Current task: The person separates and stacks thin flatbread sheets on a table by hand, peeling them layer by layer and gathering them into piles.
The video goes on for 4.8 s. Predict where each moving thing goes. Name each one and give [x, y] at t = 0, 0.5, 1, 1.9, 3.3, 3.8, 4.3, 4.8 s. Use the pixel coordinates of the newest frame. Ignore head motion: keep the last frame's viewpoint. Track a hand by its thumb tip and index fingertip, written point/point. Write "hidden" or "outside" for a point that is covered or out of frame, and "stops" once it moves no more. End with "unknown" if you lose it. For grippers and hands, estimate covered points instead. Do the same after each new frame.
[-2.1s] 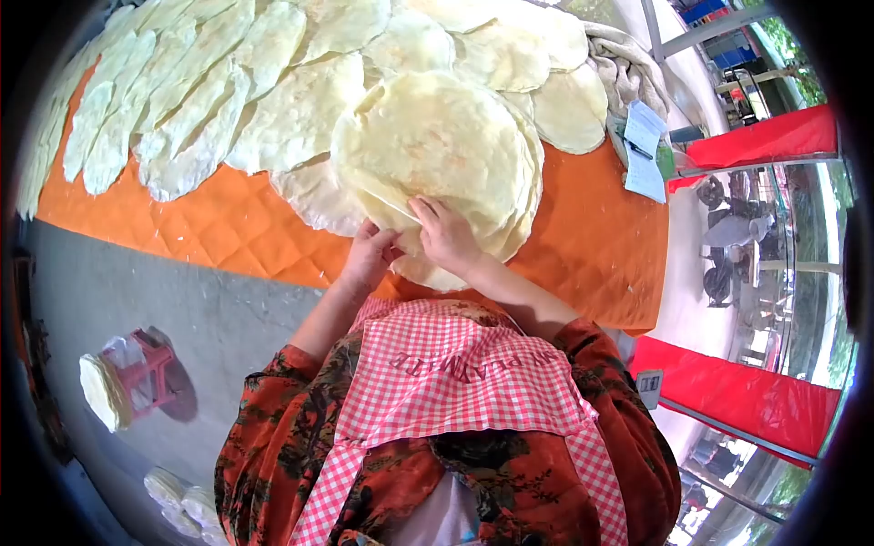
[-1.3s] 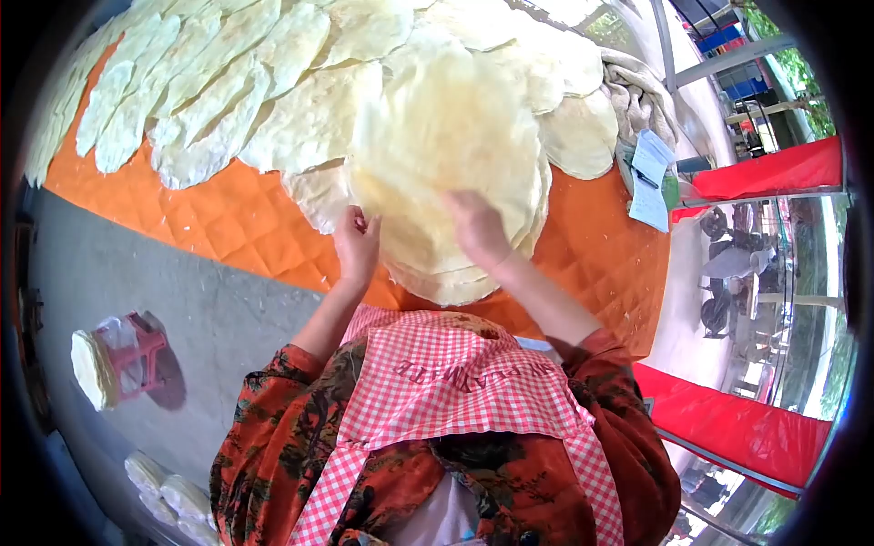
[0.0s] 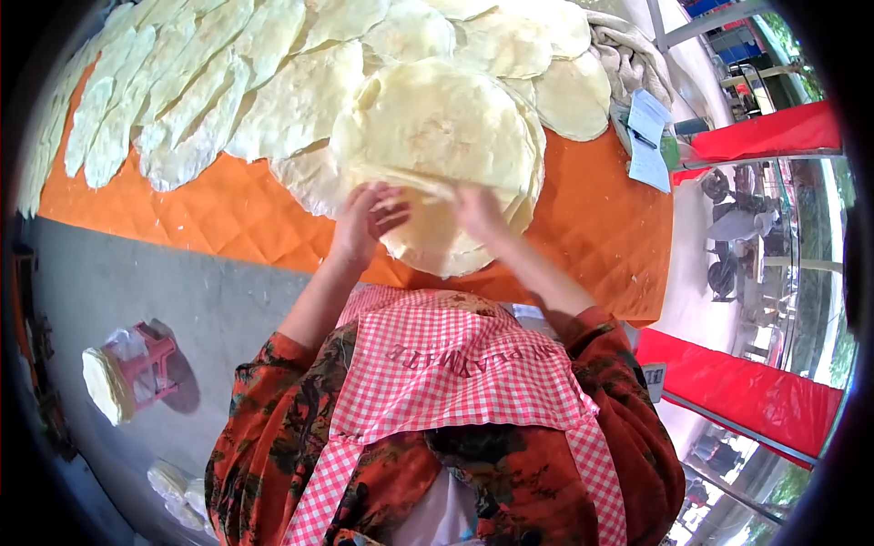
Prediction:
bunch of thin round flatbread sheets: [434, 134] [443, 143] [440, 143] [500, 32] [459, 160] [468, 175] [464, 176] [458, 168]
left hand: [377, 189]/[383, 186] [372, 219]/[365, 211] [381, 209]/[391, 201] [360, 200]/[342, 192] [395, 258]/[397, 255] [434, 270]/[422, 241] [440, 265]/[421, 237] [434, 255]/[435, 246]
right hand: [445, 198]/[447, 189] [464, 207]/[449, 195] [431, 223]/[426, 202] [519, 100]/[517, 107] [472, 231]/[464, 224] [463, 252]/[460, 242] [449, 266]/[451, 236] [452, 251]/[445, 234]

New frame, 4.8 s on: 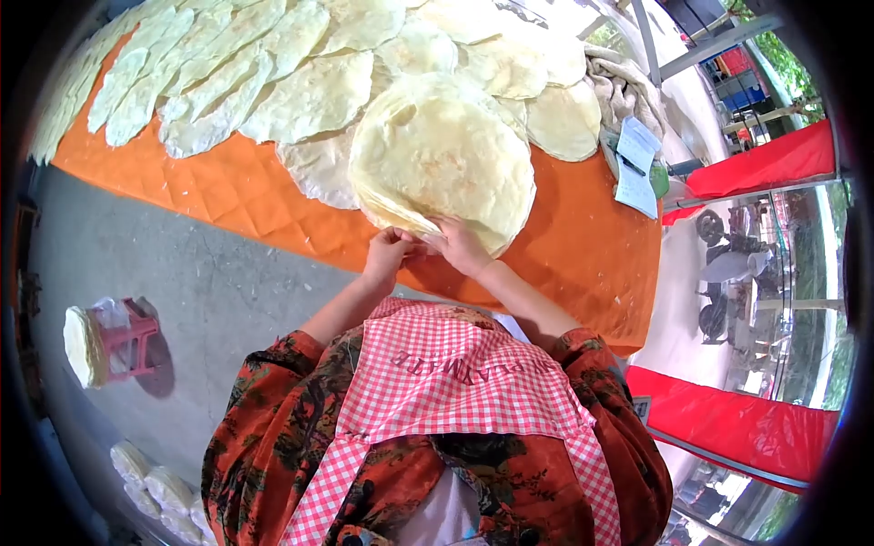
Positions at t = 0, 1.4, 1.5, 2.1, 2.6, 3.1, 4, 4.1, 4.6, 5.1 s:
bunch of thin round flatbread sheets: [442, 161] [545, 10] [503, 77] [435, 177] [463, 63] [444, 149] [443, 148] [442, 148] [440, 154] [435, 145]
left hand: [413, 242]/[415, 233] [381, 235]/[383, 233] [380, 234]/[383, 232] [389, 232]/[397, 225] [363, 219]/[359, 215] [362, 202]/[366, 207] [377, 204]/[379, 186] [378, 212]/[377, 192] [387, 191]/[384, 190] [383, 205]/[383, 203]
right hand: [430, 238]/[425, 222] [548, 49]/[554, 63] [492, 139]/[494, 144] [416, 251]/[419, 229] [531, 120]/[518, 106] [450, 203]/[446, 199] [442, 208]/[441, 205] [439, 208]/[439, 205] [401, 223]/[422, 191] [454, 180]/[460, 175]

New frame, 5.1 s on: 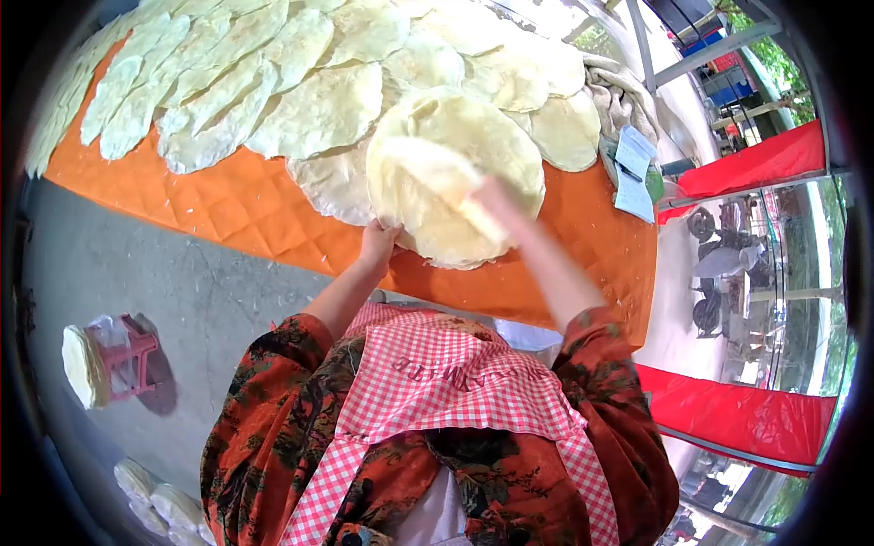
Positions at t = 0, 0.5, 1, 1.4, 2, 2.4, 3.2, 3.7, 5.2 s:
bunch of thin round flatbread sheets: [453, 164] [597, 52] [459, 159] [457, 166] [518, 149] [508, 196] [637, 263] [610, 273] [587, 248]
thick stack of round flatbreads: [444, 232] [444, 232] [444, 232] [444, 232] [444, 232] [444, 232] [444, 232] [444, 232] [460, 168]
left hand: [400, 222]/[399, 219] [400, 224]/[397, 219] [398, 217]/[404, 216] [400, 215]/[413, 215] [384, 195]/[410, 195] [423, 207]/[425, 200] [564, 254]/[564, 233] [559, 272]/[556, 250] [395, 183]/[395, 183]
right hand: [474, 198]/[477, 193] [645, 30]/[646, 23] [459, 212]/[455, 208] [437, 251]/[442, 219] [525, 172]/[517, 155] [569, 222]/[557, 215] [664, 282]/[663, 268] [621, 279]/[618, 286] [510, 199]/[504, 201]

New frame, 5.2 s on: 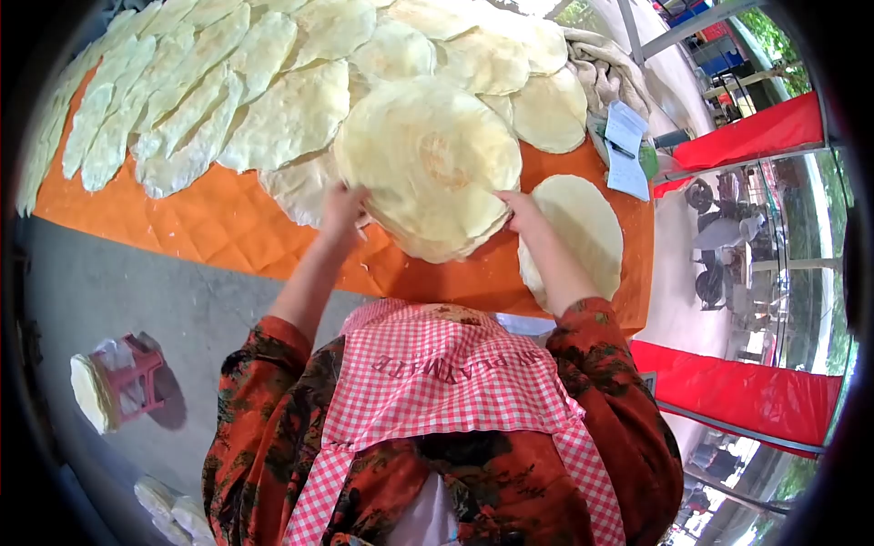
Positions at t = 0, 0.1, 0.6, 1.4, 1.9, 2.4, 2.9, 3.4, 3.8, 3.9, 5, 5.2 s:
bunch of thin round flatbread sheets: hidden hidden [395, 173] [400, 144] [399, 159] [405, 140] outside [406, 121] [396, 150] [398, 149] [398, 166] [401, 166]
thick stack of round flatbreads: [429, 167] [418, 171] [426, 246] stops
left hand: [366, 187]/[366, 186] [323, 154]/[331, 155] [327, 251]/[331, 249] [435, 259]/[435, 245] [412, 260]/[401, 248] [414, 253]/[400, 239] [424, 243]/[411, 227] [386, 229]/[386, 226] [387, 219]/[388, 218] [386, 219]/[388, 217] [391, 264]/[390, 257] [386, 260]/[389, 254]
right hand: [492, 189]/[487, 191] [470, 219]/[464, 224] [440, 241]/[427, 222] [449, 116]/[445, 118] [439, 191]/[434, 194] [441, 163]/[428, 170] outside [437, 178]/[423, 176] [423, 207]/[406, 196] [422, 214]/[406, 196] [444, 219]/[426, 207] [451, 219]/[428, 199]

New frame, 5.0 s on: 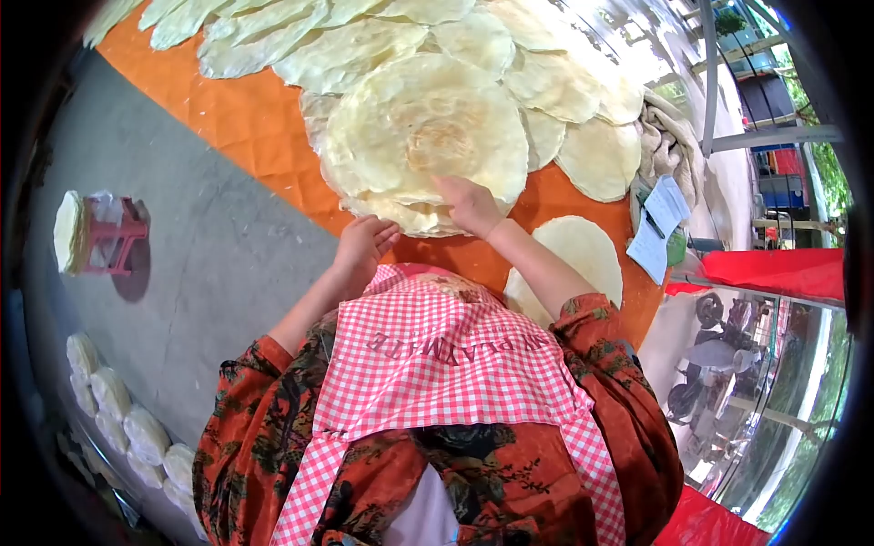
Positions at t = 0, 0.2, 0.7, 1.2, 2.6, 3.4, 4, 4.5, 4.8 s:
bunch of thin round flatbread sheets: [429, 134] [431, 134] [430, 137] [429, 136] [443, 28] [441, 115] [460, 69] [471, 78] outside
left hand: [380, 220]/[382, 215] [376, 214]/[383, 212] [399, 219]/[404, 207] [410, 211]/[407, 202] [405, 208]/[406, 203] [410, 202]/[407, 192] [387, 199]/[384, 196] [381, 196]/[381, 195] [380, 193]/[381, 193]
right hand: [451, 203]/[438, 183] [457, 206]/[443, 176] [448, 220]/[441, 197] [436, 218]/[438, 192] [520, 32]/[503, 26] [488, 114]/[487, 117] [518, 60]/[514, 60] [512, 65]/[523, 69] outside

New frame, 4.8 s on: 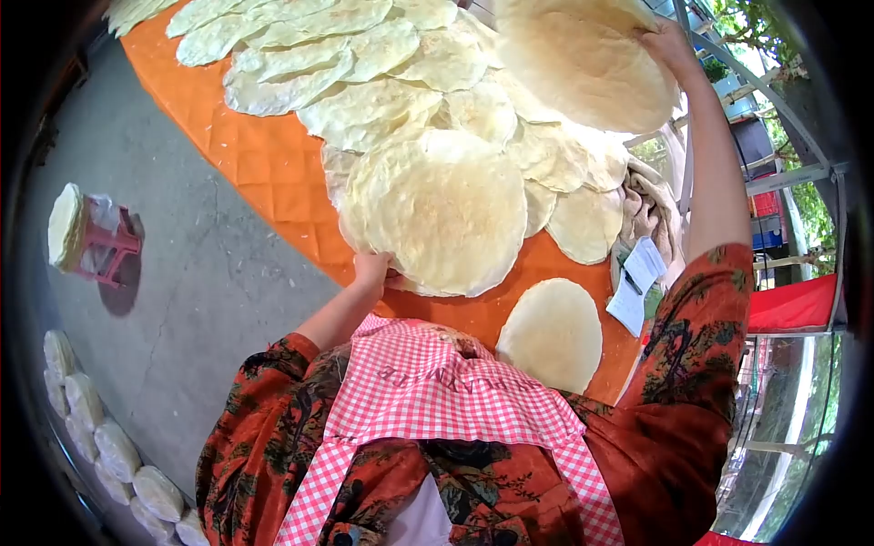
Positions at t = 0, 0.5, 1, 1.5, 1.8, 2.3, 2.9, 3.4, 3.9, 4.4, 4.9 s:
bunch of thin round flatbread sheets: [584, 57] [450, 197] [446, 193] [429, 220] [425, 222] [427, 196] [429, 218] [430, 220] [443, 230] [448, 237] [489, 253]
left hand: [391, 252]/[392, 251] [392, 252]/[394, 249] [385, 219]/[402, 229] [374, 223]/[377, 210] [372, 231]/[376, 216] [382, 190]/[389, 191] [366, 213]/[369, 210] [369, 219]/[370, 216] [386, 254]/[387, 246] [386, 213]/[386, 211] [404, 204]/[409, 198]
right hand: [628, 31]/[625, 24] [457, 250]/[451, 245] [454, 240]/[449, 236] [507, 234]/[522, 227] [494, 238]/[512, 240] [447, 282]/[449, 253] [507, 229]/[495, 228] [504, 242]/[490, 242] [493, 279]/[484, 270] [490, 278]/[484, 272] [528, 292]/[543, 275]

